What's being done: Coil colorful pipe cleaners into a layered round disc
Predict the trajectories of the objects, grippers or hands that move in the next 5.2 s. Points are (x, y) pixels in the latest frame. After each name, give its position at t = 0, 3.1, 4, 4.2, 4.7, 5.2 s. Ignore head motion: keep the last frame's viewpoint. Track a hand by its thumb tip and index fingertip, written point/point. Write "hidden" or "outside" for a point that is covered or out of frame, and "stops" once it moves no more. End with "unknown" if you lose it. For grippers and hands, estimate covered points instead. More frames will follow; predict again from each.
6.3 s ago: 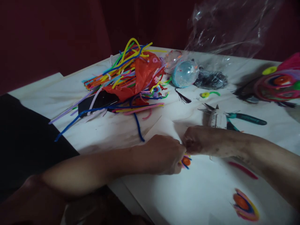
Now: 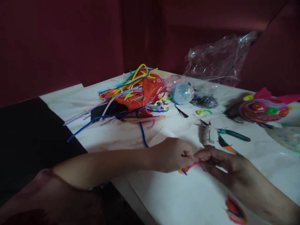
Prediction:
short pink pipe cleaner: (194, 164) (184, 158) (180, 157) (178, 158) (178, 159) (179, 161)
left hand: (192, 164)/(193, 169) (176, 157)/(175, 158) (175, 158)/(171, 162) (173, 157)/(173, 161) (176, 166)/(178, 161) (176, 163)/(177, 163)
right hand: (197, 160)/(192, 160) (192, 156)/(192, 161) (192, 156)/(187, 160) (190, 155)/(183, 159) stops

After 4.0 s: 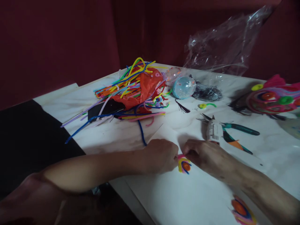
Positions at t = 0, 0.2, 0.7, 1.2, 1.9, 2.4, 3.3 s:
left hand: (175, 157)/(172, 161) (173, 156)/(173, 160) (176, 166)/(179, 160) (176, 162)/(178, 162) (178, 169)/(182, 160) (179, 169)/(183, 161) (179, 168)/(179, 163)
right hand: (194, 154)/(188, 158) (192, 153)/(184, 157) (191, 154)/(184, 158) (191, 154)/(184, 159) (191, 155)/(185, 158) (189, 154)/(187, 157) (190, 154)/(181, 160)

